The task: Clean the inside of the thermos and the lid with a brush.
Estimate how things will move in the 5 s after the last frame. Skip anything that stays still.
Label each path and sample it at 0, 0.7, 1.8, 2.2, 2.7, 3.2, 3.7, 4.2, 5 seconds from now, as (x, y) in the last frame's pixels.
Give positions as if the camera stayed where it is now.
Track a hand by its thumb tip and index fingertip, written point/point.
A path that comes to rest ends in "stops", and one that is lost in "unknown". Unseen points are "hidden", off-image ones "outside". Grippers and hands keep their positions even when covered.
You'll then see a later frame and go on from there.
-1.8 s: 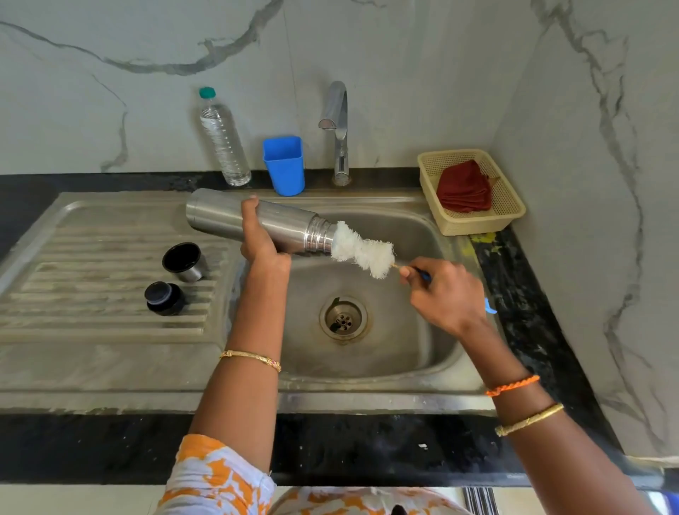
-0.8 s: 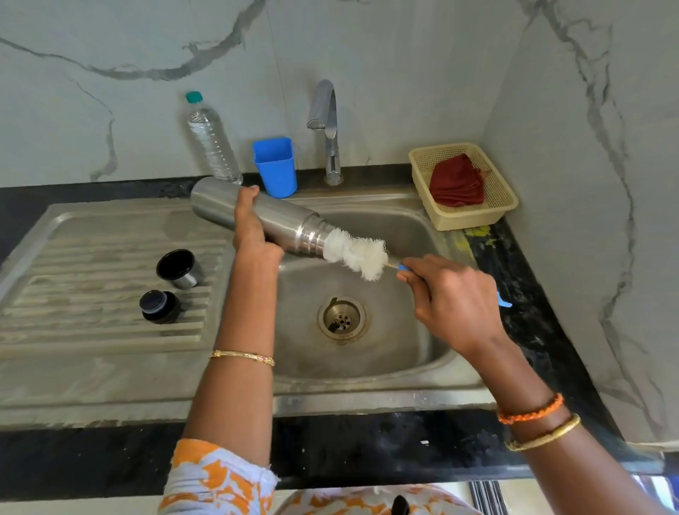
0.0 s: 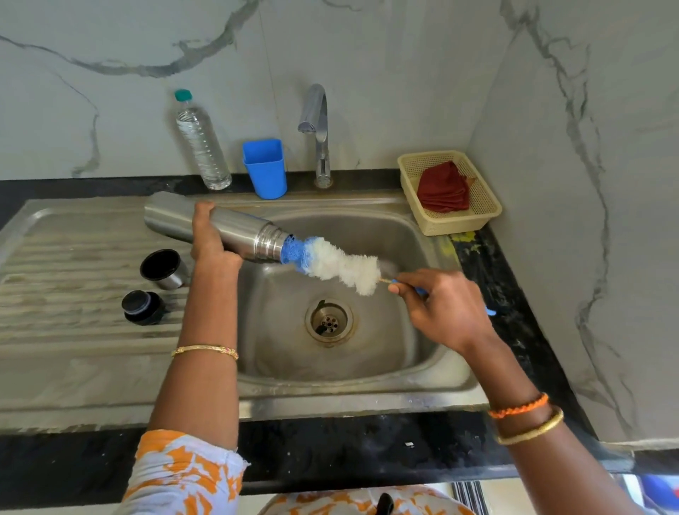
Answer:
stainless steel thermos: (217, 227) (195, 196) (324, 247) (280, 232) (289, 243) (273, 242) (246, 247) (245, 240) (291, 249)
blue and white bottle brush: (352, 270) (390, 259) (360, 148) (354, 240) (359, 245) (375, 255) (364, 252) (363, 222) (360, 218)
left hand: (225, 196)/(228, 217) (204, 167)/(215, 188) (349, 258)/(328, 207) (309, 224)/(266, 192) (316, 246)/(281, 207) (301, 248)/(268, 209) (290, 254)/(258, 197) (272, 259)/(270, 196) (313, 272)/(301, 220)
right hand: (394, 282)/(393, 282) (428, 293)/(421, 311) (318, 201)/(332, 201) (390, 283)/(377, 274) (385, 279)/(372, 300) (402, 298)/(390, 295) (396, 285)/(387, 287) (395, 253)/(392, 258) (388, 242)/(373, 249)

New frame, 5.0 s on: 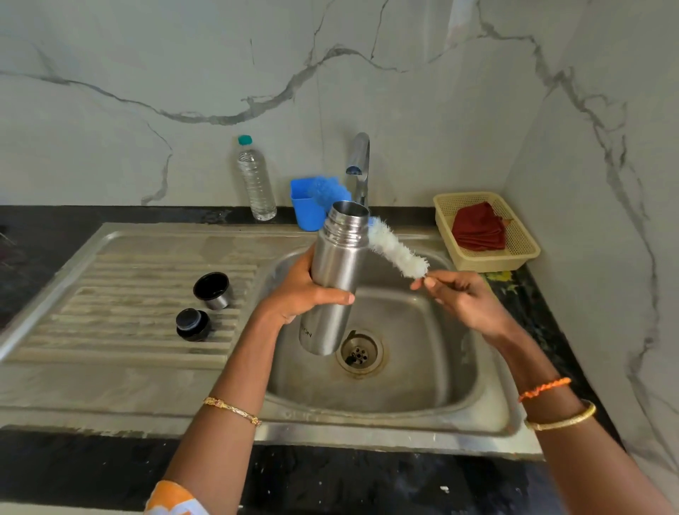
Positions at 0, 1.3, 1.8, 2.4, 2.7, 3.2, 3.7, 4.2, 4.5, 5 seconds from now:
stainless steel thermos: (334, 279) (301, 255) (310, 255) (300, 253) (295, 256) (300, 257) (304, 255) (294, 265) (294, 273) (290, 268)
blue and white bottle brush: (400, 254) (393, 312) (399, 299) (381, 309) (380, 324) (405, 323) (395, 300) (361, 298) (388, 332) (380, 328)
left hand: (354, 302)/(345, 253) (319, 263)/(298, 235) (301, 235)/(294, 239) (282, 227)/(280, 238) (273, 224)/(277, 240) (260, 233)/(272, 248) (278, 238)/(281, 243) (265, 236)/(269, 232) (262, 229)/(260, 230) (259, 222)/(262, 224)
right hand: (426, 277)/(412, 284) (411, 344)/(402, 356) (415, 335)/(403, 344) (395, 349)/(384, 349) (398, 369)/(387, 366) (419, 362)/(410, 357) (412, 338)/(403, 333) (384, 336)/(373, 339) (408, 367)/(399, 384) (398, 357)/(386, 369)

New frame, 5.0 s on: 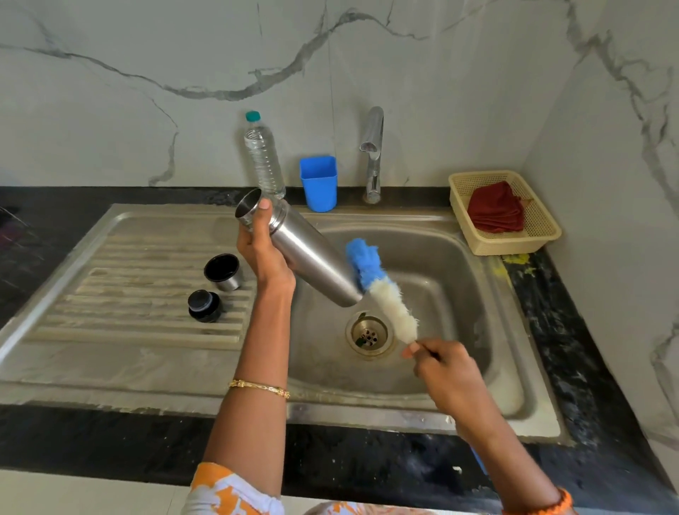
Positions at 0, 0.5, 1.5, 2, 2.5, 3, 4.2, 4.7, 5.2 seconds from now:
stainless steel thermos: (302, 250) (323, 265) (344, 274) (312, 263) (301, 249) (306, 261) hidden hidden (319, 229)
blue and white bottle brush: (395, 311) (377, 284) (361, 231) (350, 270) (342, 265) (369, 277) (406, 282) (420, 316) (424, 266)
left hand: (271, 201)/(273, 204) (297, 203)/(296, 210) (351, 223)/(322, 224) (282, 214)/(285, 222) (266, 208)/(281, 203) (276, 219)/(288, 209) unknown
right hand: (414, 341)/(401, 352) (398, 311)/(384, 321) (339, 300)/(374, 276) (368, 297)/(371, 308) (360, 298)/(362, 305) (389, 300)/(392, 323) (419, 316)/(418, 336) (434, 351)/(427, 367) (436, 295)/(450, 324)

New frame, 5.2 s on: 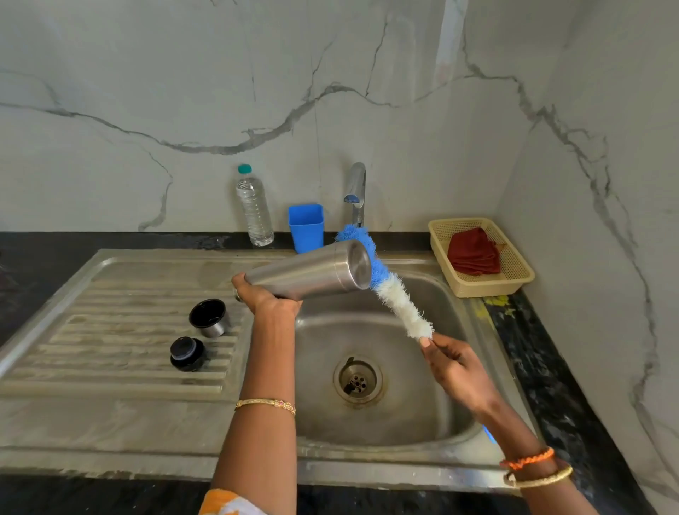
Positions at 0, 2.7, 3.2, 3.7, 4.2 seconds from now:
stainless steel thermos: (306, 274) hidden hidden (305, 250) (317, 265)
blue and white bottle brush: (406, 310) (428, 320) (463, 289) (434, 354) (403, 337)
right hand: (420, 338)/(434, 367) (450, 360)/(453, 387) (479, 319)/(487, 351) (467, 385)/(493, 415) (409, 363)/(417, 399)

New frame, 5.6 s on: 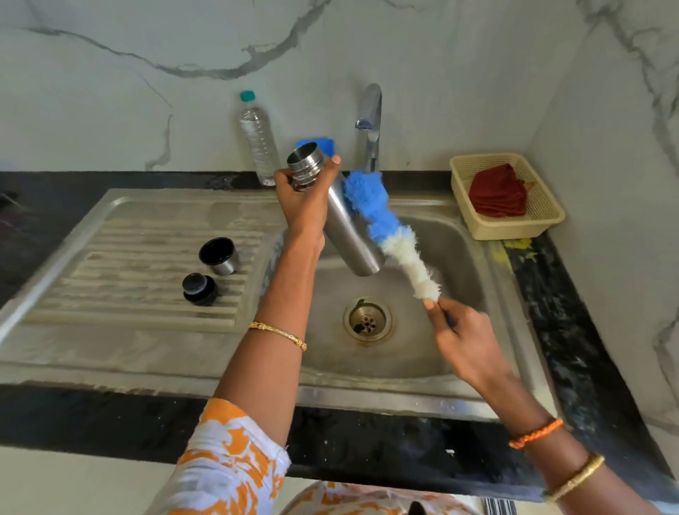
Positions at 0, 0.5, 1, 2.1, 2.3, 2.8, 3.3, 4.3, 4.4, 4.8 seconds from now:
stainless steel thermos: (337, 212) (332, 215) (330, 220) (235, 180) (170, 161) (154, 199) stops
blue and white bottle brush: (414, 268) (403, 285) (419, 279) (341, 233) (312, 234) (284, 253) (279, 264) (381, 247) (387, 265) (425, 270)
steel cup lid with black interior: (220, 256) (220, 256) (220, 256) (220, 256) (220, 256) (220, 256) (220, 256) (335, 213) (335, 215) (350, 221)
left hand: (337, 163)/(309, 167) (333, 160)/(306, 164) (326, 166)/(303, 173) (215, 119)/(196, 119) (160, 103)/(138, 101) (160, 158)/(136, 150) (161, 198)/(91, 174) (325, 220)/(335, 203) (329, 218)/(337, 209) (343, 229)/(353, 216)
right hand: (428, 298)/(443, 332) (418, 322)/(427, 348) (438, 311)/(450, 337) (351, 256)/(354, 282) (319, 256)/(320, 280) (289, 278)/(290, 305) (283, 288)/(279, 314) (394, 276)/(394, 302) (401, 300)/(404, 324) (443, 305)/(447, 332)

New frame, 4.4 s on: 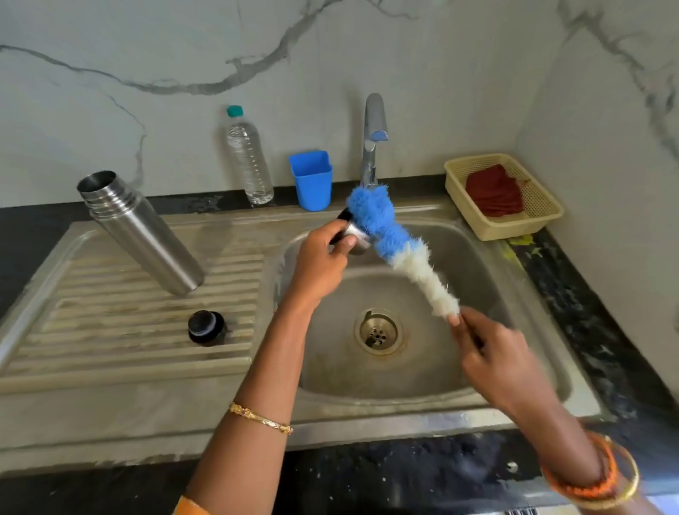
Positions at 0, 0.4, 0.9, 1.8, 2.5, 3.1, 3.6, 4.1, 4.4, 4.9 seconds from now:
blue and white bottle brush: (428, 281) (469, 282) (436, 287) (457, 305) (450, 303) (457, 297) (441, 302) (433, 307) (426, 299) (440, 276)
steel cup lid with black interior: (353, 231) (370, 236) (349, 243) (350, 243) (357, 245) (369, 249) (352, 253) (351, 265) (373, 239) (372, 253)
left hand: (352, 236)/(357, 226) (367, 246)/(376, 231) (347, 233)/(354, 220) (331, 227)/(345, 227) (345, 237)/(357, 235) (353, 241)/(363, 240) (347, 253)/(352, 246) (349, 267)/(357, 253) (360, 250)/(359, 234) (365, 254)/(359, 246)
right hand: (450, 317)/(456, 341) (495, 316)/(503, 345) (465, 321)/(467, 330) (480, 330)/(473, 358) (470, 333)/(476, 358) (474, 330)/(482, 359) (465, 329)/(474, 352) (458, 334)/(464, 349) (448, 308)/(450, 333) (456, 294)/(455, 317)

